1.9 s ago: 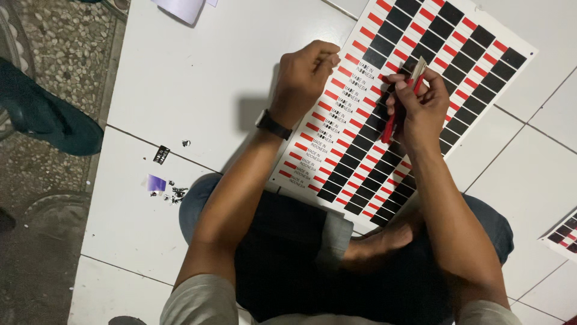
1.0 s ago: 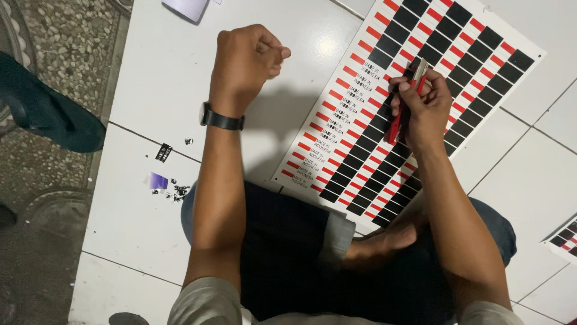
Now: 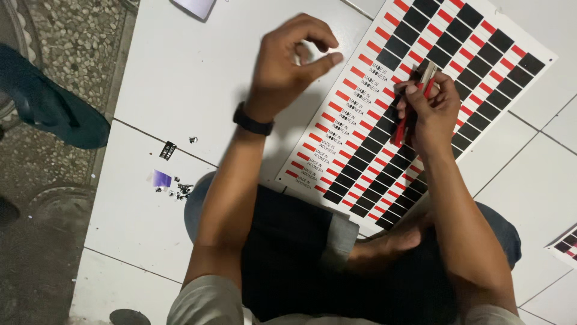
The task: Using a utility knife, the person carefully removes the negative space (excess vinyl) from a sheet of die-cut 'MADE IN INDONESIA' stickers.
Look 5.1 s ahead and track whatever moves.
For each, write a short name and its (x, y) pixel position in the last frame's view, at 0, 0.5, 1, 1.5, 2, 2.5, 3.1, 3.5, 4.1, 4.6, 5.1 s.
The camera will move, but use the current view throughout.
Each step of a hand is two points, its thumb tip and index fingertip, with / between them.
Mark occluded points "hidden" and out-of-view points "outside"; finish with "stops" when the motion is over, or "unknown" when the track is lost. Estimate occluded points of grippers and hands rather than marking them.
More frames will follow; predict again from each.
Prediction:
red utility knife: (413, 104) (400, 105) (399, 108) (400, 109) (403, 106) (407, 106) (407, 103) (403, 107) (423, 95) (420, 104) (414, 102)
left hand: (338, 57)/(334, 50) (384, 84)/(389, 82) (385, 85)/(390, 85) (386, 86)/(389, 84) (385, 85)/(396, 82) (390, 92)/(396, 82) (384, 93)/(399, 79) (380, 82)/(389, 86) (344, 49)/(341, 50) (248, 39)/(264, 18) (348, 50)/(379, 32)
right hand: (410, 85)/(421, 77) (404, 110)/(403, 89) (388, 112)/(398, 89) (391, 110)/(396, 90) (394, 108)/(400, 87) (396, 106)/(403, 84) (399, 103)/(405, 82) (401, 107)/(398, 80) (426, 87)/(432, 62) (433, 80)/(430, 65) (418, 62)/(421, 69)

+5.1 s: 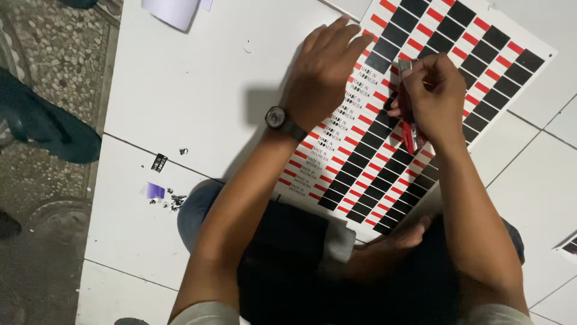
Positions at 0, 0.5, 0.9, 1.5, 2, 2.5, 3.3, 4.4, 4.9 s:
left hand: (334, 59)/(365, 40) (366, 85)/(381, 59) (369, 68)/(388, 54) (371, 65)/(389, 56) (368, 67)/(388, 57) (368, 68)/(389, 59) (375, 70)/(387, 60) (375, 74)/(381, 62) (366, 70)/(384, 47)
right hand: (407, 68)/(411, 75) (406, 70)/(408, 74) (401, 74)/(408, 77) (398, 73)/(406, 80) (398, 75)/(405, 80) (398, 73)/(404, 79) (397, 70)/(402, 80) (392, 75)/(394, 82) (395, 71)/(397, 79)

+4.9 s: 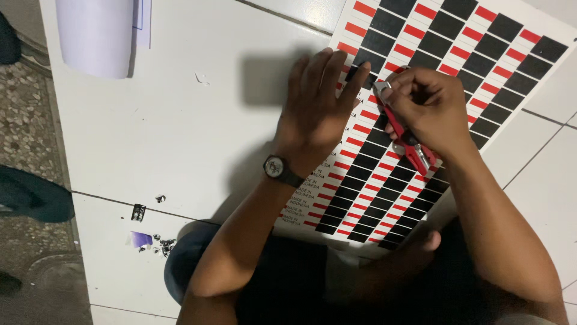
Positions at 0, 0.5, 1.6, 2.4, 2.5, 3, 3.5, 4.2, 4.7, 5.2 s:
red utility knife: (404, 131) (433, 103) (433, 103) (435, 98) stops
left hand: (348, 89)/(365, 63) (336, 91)/(359, 66) (342, 96)/(360, 79) (342, 95)/(361, 78) (343, 95)/(361, 78) (346, 92)/(356, 80) (354, 99)/(359, 65) stops
right hand: (382, 86)/(386, 96) (392, 73)/(396, 69) (381, 77)/(395, 81) (379, 74)/(394, 84) (379, 74)/(394, 83) (378, 75)/(393, 79) (382, 73)/(396, 83) (393, 84)/(393, 68) (395, 87)/(387, 68) (391, 80)/(389, 68)

